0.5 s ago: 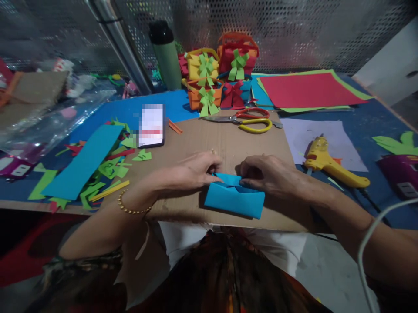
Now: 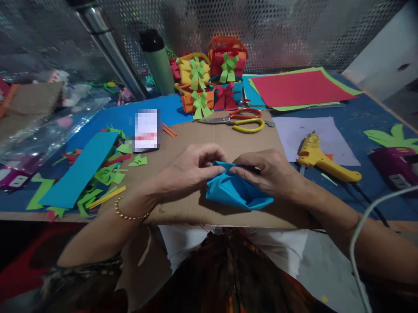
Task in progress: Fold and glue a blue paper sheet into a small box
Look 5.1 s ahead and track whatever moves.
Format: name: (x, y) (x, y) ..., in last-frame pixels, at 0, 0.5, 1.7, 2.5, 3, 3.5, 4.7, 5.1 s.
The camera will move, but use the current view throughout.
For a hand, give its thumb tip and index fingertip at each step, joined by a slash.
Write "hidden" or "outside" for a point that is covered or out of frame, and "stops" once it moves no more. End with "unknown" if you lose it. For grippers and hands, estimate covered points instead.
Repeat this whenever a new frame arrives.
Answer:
folded blue paper: (235, 188) (255, 166) (246, 161) (281, 173) (284, 173) (273, 172) (278, 169) (278, 166)
left hand: (227, 170)/(225, 168) (236, 187)/(226, 167) (234, 170)/(225, 147) (250, 155)/(252, 132) (247, 154)/(260, 131) (248, 154)/(260, 128) (248, 141)/(270, 111) (252, 151)/(280, 98)
right hand: (229, 170)/(234, 179) (259, 145)/(257, 155) (261, 148)/(255, 155) (307, 181)/(313, 201) (309, 177)/(318, 201) (292, 183)/(293, 189) (295, 171)/(293, 178) (287, 170)/(286, 172)

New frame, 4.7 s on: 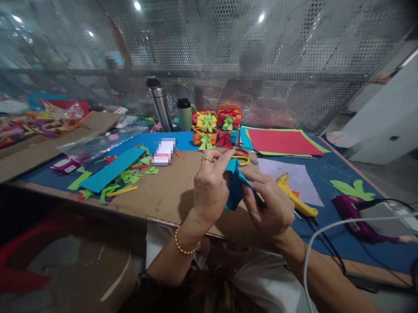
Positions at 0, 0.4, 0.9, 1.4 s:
folded blue paper: (235, 183) (235, 182) (243, 174) (240, 182)
left hand: (222, 165)/(235, 151) (225, 172)/(238, 145) (233, 175)/(240, 157) (231, 179)/(236, 181)
right hand: (244, 186)/(237, 186) (241, 185)/(236, 183) (251, 173)/(244, 176) (244, 173)/(244, 182)

